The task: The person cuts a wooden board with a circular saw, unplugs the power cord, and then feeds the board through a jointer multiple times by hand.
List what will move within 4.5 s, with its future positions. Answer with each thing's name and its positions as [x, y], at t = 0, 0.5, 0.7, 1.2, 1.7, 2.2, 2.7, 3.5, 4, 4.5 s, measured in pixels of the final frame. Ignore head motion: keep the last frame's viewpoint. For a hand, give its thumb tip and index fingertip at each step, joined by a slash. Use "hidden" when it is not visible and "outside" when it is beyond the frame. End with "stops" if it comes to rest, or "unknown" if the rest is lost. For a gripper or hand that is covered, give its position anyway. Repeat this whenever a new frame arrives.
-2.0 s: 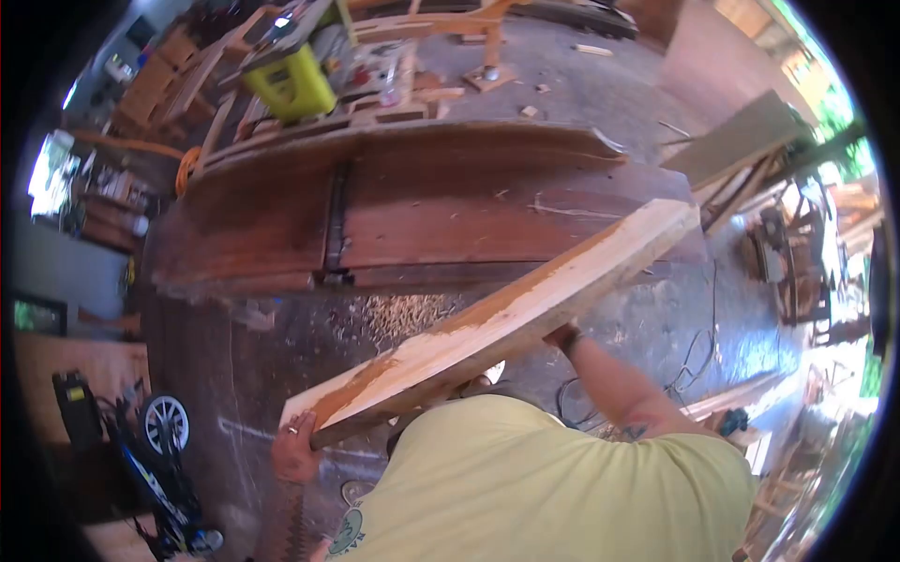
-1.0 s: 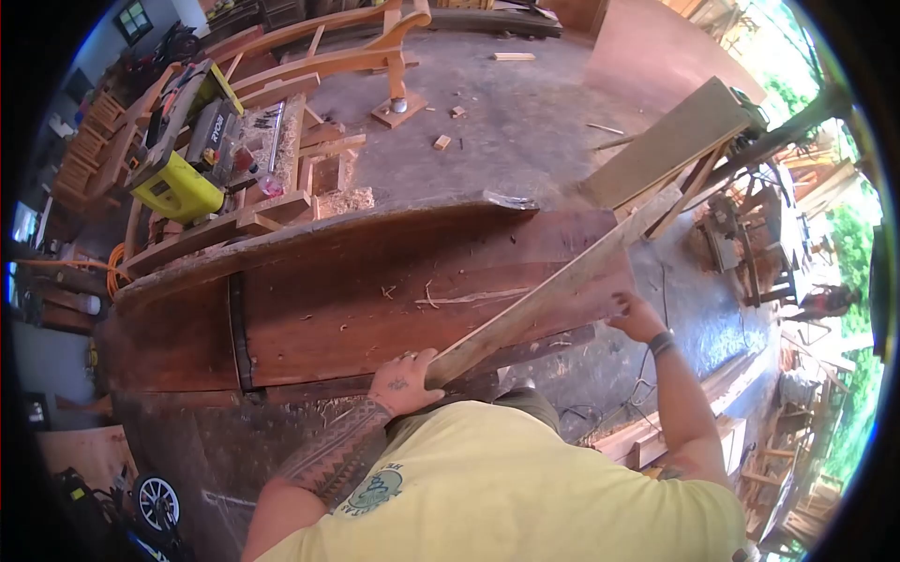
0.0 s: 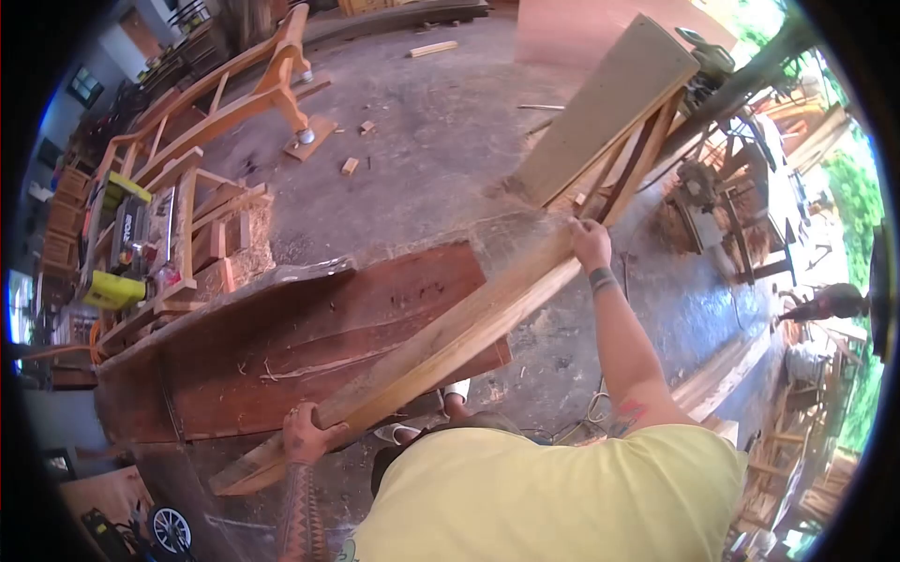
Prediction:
long wooden board: [443, 344] [459, 324] [435, 336] [378, 381] [342, 359] [262, 396] stops
left hand: [347, 424]/[316, 405] [336, 380]/[325, 372] [346, 384]/[326, 375] [336, 394]/[291, 404] unknown
right hand: [569, 218]/[576, 224] [561, 227]/[561, 236] [542, 228]/[547, 232] [536, 219]/[539, 219] [516, 240]/[525, 218] [325, 491]/[321, 483] [263, 536]/[260, 529] [148, 483]/[148, 478] [128, 438]/[121, 408] unknown

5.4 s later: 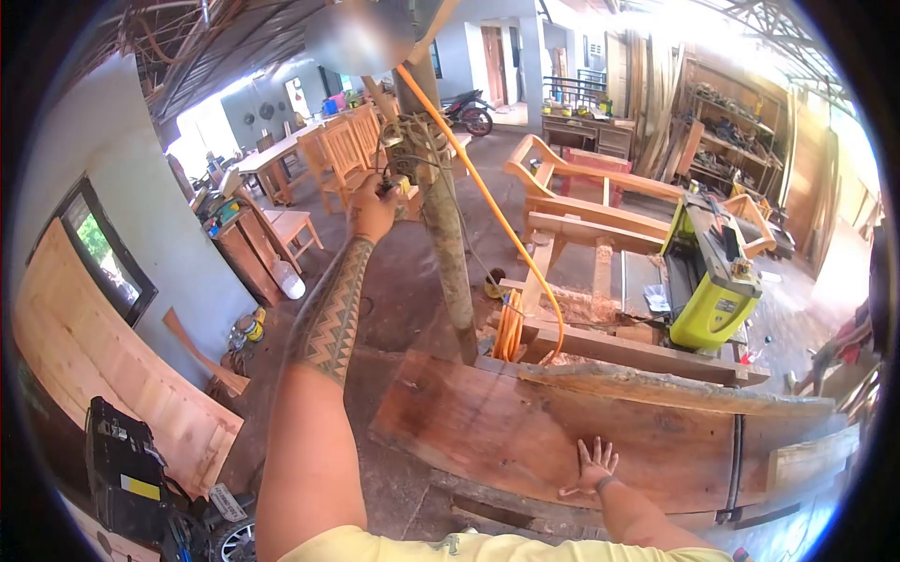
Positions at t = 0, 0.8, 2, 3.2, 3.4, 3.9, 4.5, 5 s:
left hand: [396, 189]/[384, 180] [409, 189]/[393, 179] [435, 225]/[400, 203] unknown

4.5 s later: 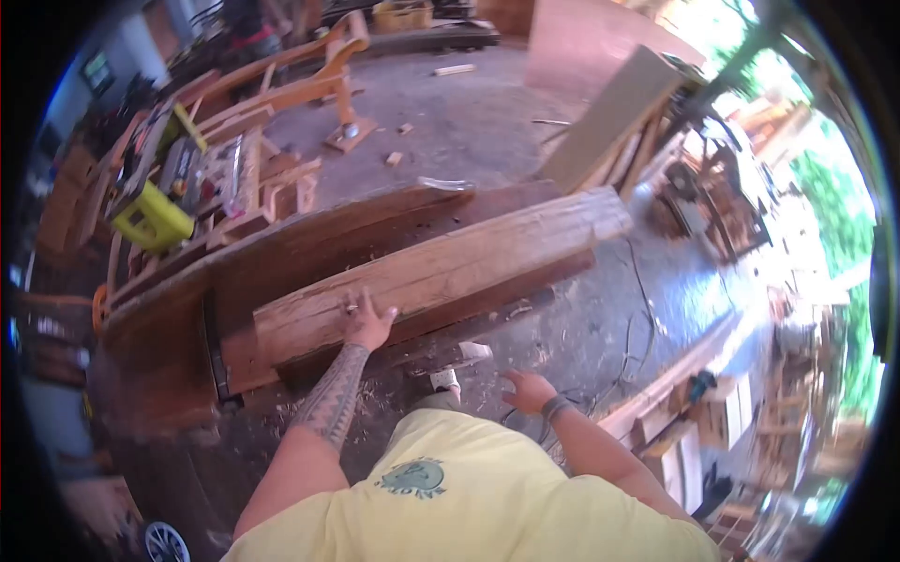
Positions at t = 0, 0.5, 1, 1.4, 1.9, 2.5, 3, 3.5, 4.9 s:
long wooden board: [450, 267] [439, 270] [414, 254] [391, 247] [363, 254] [356, 258] [349, 259] [340, 262] [311, 270]
left hand: [394, 314]/[361, 288] [421, 261]/[371, 271] [395, 229]/[360, 242] [367, 228]/[338, 244] [341, 233]/[306, 253] unknown
right hand: [504, 394]/[506, 373] [527, 265]/[500, 253] unknown

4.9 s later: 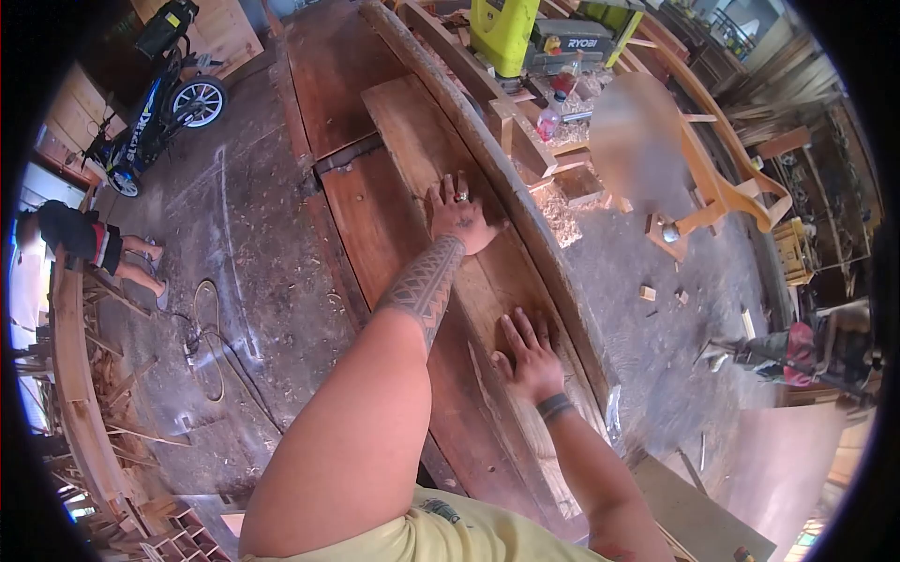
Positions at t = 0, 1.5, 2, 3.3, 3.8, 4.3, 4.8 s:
long wooden board: [485, 260] [460, 212] [456, 214] [430, 180] [428, 176] [425, 162] [415, 145]
left hand: [503, 222]/[471, 192] [473, 173]/[454, 150] [378, 289]/[355, 259] stops
right hand: [497, 356]/[508, 317] [466, 288]/[477, 252] [458, 272]/[469, 236] [448, 229]/[449, 198] [442, 215]/[444, 184] [435, 200]/[438, 172] [426, 182]/[428, 155]

